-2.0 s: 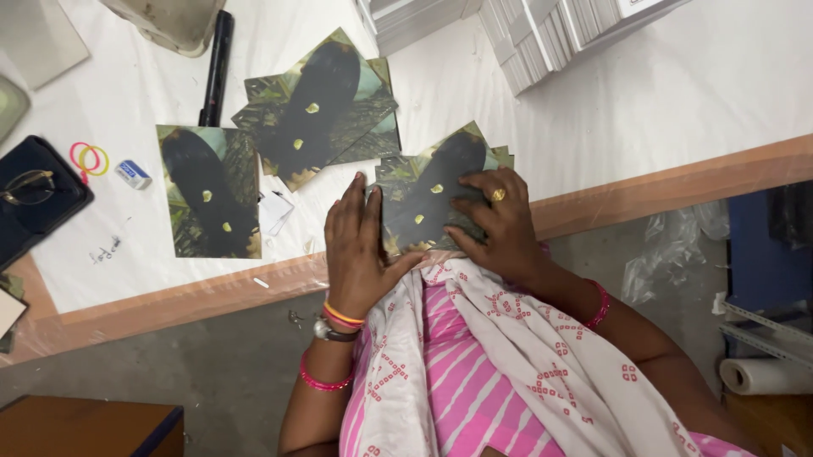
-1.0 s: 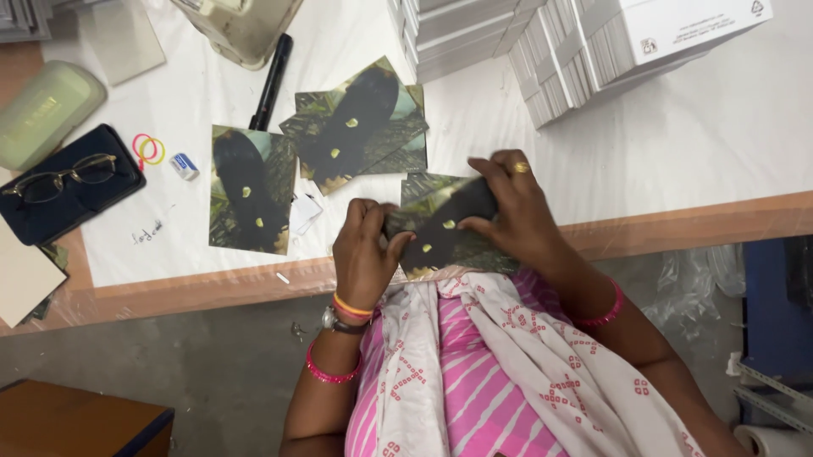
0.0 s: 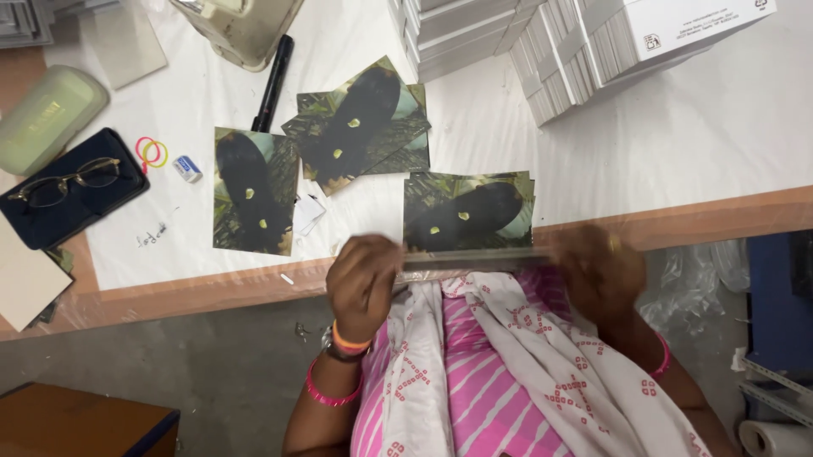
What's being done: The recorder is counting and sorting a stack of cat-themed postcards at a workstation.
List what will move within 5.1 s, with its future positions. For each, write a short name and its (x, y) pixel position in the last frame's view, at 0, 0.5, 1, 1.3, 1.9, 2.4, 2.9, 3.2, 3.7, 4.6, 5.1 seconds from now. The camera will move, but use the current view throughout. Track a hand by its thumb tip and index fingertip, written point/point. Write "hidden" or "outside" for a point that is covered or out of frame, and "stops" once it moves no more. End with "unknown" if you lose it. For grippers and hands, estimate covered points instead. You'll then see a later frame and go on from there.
small bunch of black cat postcards: (474, 260) (470, 223) (467, 221) hidden hidden hidden hidden hidden hidden hidden hidden
small bunch of black cat postcards: (351, 124) (356, 128) (371, 133) (471, 199) (499, 235) (490, 227) (476, 267) (474, 259) (481, 236) stops
left hand: (393, 261)/(395, 251) (359, 209)/(290, 114) (362, 201)/(295, 129) (437, 285)/(402, 201) (345, 180)/(286, 127) (433, 260)/(427, 242) (408, 232)/(414, 252) (410, 234)/(418, 231) (442, 239)/(428, 208) (459, 263)/(440, 222) (456, 265)/(438, 224)
right hand: (556, 257)/(558, 253) (483, 272)/(486, 208) (494, 242)/(504, 206) (484, 271)/(475, 196) (526, 252)/(509, 249) (516, 256)/(511, 235) (537, 262)/(532, 247) (525, 253)/(544, 254) (541, 223)/(562, 198) (501, 194)/(510, 196) (447, 197)/(455, 200)

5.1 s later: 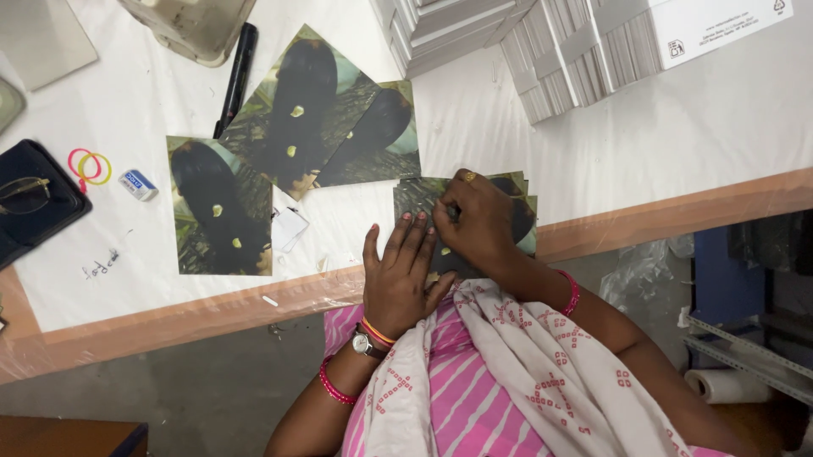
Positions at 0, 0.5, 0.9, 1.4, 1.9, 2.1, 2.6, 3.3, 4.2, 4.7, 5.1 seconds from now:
small bunch of black cat postcards: (470, 237) (470, 237) (470, 237) (470, 237) (470, 237) (470, 237) (470, 237) (470, 237) (466, 239) (433, 224) (434, 221)
left hand: (453, 273)/(431, 231) (454, 272)/(429, 230) (453, 271)/(430, 229) (455, 270)/(432, 229) (458, 269)/(435, 228) (457, 269)/(435, 229) (458, 268)/(436, 227) (459, 263)/(438, 222) (467, 289)/(437, 212) (479, 288)/(470, 211) (482, 282)/(471, 211)
right hand: (439, 202)/(448, 205) (422, 193)/(435, 189) (418, 196)/(437, 192) (434, 197)/(451, 194) (472, 194)/(486, 190) (495, 192)/(508, 190) (462, 191)/(484, 189) (461, 190)/(479, 186) (530, 247)/(531, 229) (508, 193)/(512, 185) (492, 183)/(497, 177)

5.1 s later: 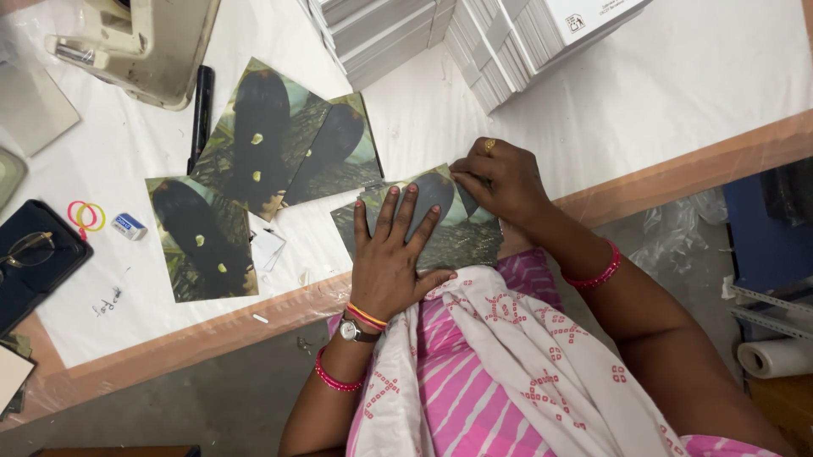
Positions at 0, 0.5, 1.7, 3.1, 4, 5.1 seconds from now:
small bunch of black cat postcards: (401, 221) (401, 221) (416, 223) (426, 209) stops
left hand: (458, 274)/(436, 205) (457, 272)/(435, 205) (417, 262)/(389, 216) (439, 257)/(404, 203) (404, 284)/(398, 211) (401, 282)/(399, 210)
right hand: (453, 175)/(457, 167) (465, 214)/(464, 208) (458, 179)/(458, 171) (480, 225)/(481, 197) (422, 261)/(425, 255) (408, 272)/(415, 267)

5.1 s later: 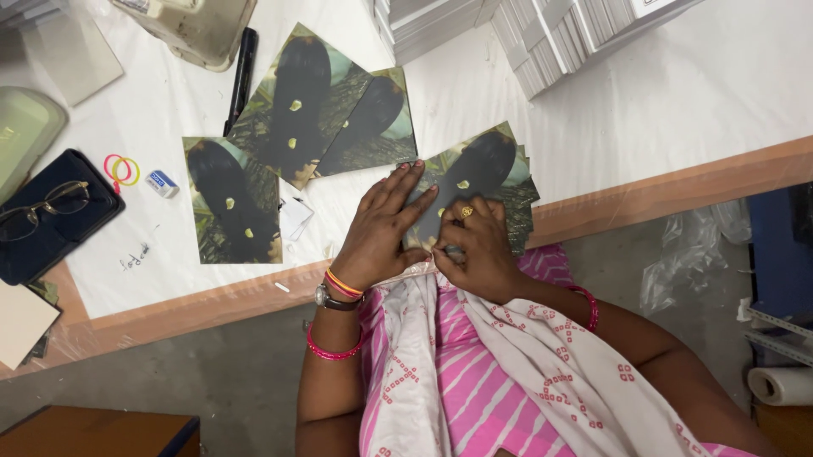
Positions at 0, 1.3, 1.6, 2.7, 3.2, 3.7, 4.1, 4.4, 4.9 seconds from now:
left hand: (429, 261)/(436, 187) (432, 257)/(442, 185) (433, 258)/(441, 186) (436, 256)/(440, 196) (444, 260)/(437, 199) (432, 243)/(397, 188) (422, 226)/(394, 183) (403, 204)/(392, 189) (389, 192)/(381, 184)
right hand: (437, 252)/(445, 248) (461, 242)/(466, 237) (492, 226)/(499, 222) (536, 182)/(537, 177) (496, 208)/(514, 159) (457, 246)/(460, 186) (454, 240)/(466, 187) (455, 239)/(465, 187) (458, 251)/(464, 220)

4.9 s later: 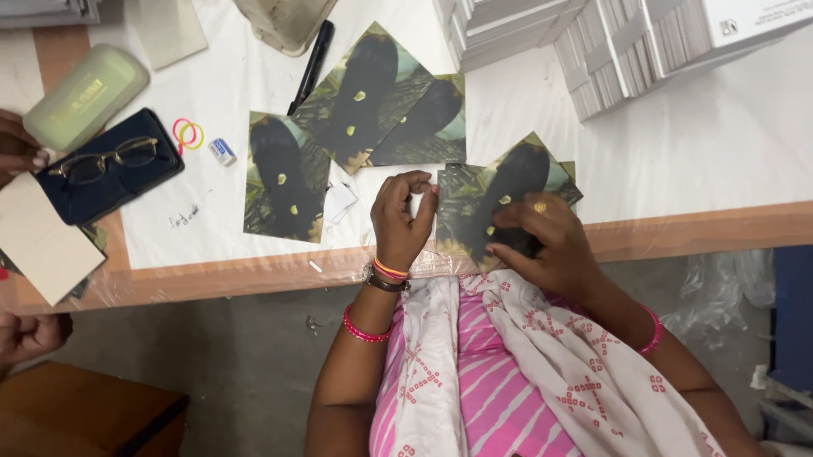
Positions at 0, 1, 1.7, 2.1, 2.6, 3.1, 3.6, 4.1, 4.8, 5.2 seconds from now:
stack of black cat postcards: (473, 213) (473, 213) (473, 213) (473, 213) (473, 213) (473, 213) (473, 213) (489, 203) (495, 215) (484, 201)
small bunch of black cat postcards: (511, 201) (524, 203) (524, 203) (524, 211) (494, 217) (493, 199) (471, 216) (486, 209) hidden hidden
left hand: (433, 188)/(426, 179) (419, 195)/(407, 186) (510, 266)/(470, 197) (502, 274)/(468, 195) (423, 240)/(429, 225) (433, 210)/(433, 193) (432, 220)/(405, 192) (435, 229)/(408, 189) (429, 233)/(415, 193) (434, 233)/(397, 177)
right hand: (491, 253)/(503, 224) (551, 185)/(557, 145) (601, 238)/(626, 199) (573, 240)/(608, 177) (574, 209)/(580, 185) (568, 192)/(563, 152) (532, 223)/(558, 167) (537, 231)/(581, 170) (569, 218)/(588, 186) (551, 205)/(531, 170)

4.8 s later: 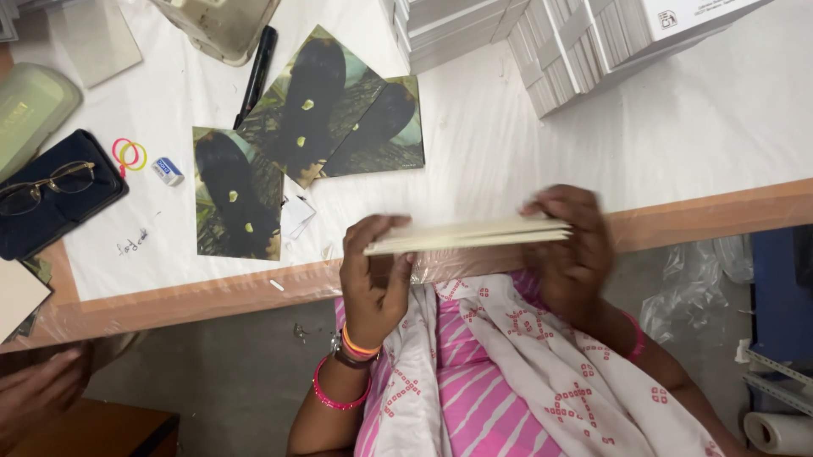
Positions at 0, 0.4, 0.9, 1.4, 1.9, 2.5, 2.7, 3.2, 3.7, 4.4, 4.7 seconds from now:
stack of black cat postcards: (466, 237) (454, 225) (454, 210) (467, 236) (466, 208) (467, 173) (467, 173) (467, 173) (467, 173) hidden hidden
small bunch of black cat postcards: (309, 105) (309, 105) (309, 105) (309, 105) (309, 105) (309, 95) (354, 147) (470, 214) (466, 219) (468, 205) (468, 200)
left hand: (405, 253)/(386, 216) (410, 251)/(368, 199) (393, 238)/(375, 196) (414, 259)/(391, 213) (345, 216)/(285, 160) (312, 158)/(236, 74) (305, 177)/(297, 167) (389, 226)/(379, 189) (448, 274)/(409, 216) (434, 217)/(401, 168) (440, 228)/(399, 181)
right hand: (542, 232)/(558, 200) (524, 220)/(503, 183) (506, 223)/(503, 176) (508, 235)/(530, 179) (483, 248)/(511, 173) (480, 246)/(508, 174) (501, 230)/(528, 178) (528, 222)/(532, 194) (451, 270)/(453, 199) (444, 256)/(445, 198) (444, 254)/(446, 196)

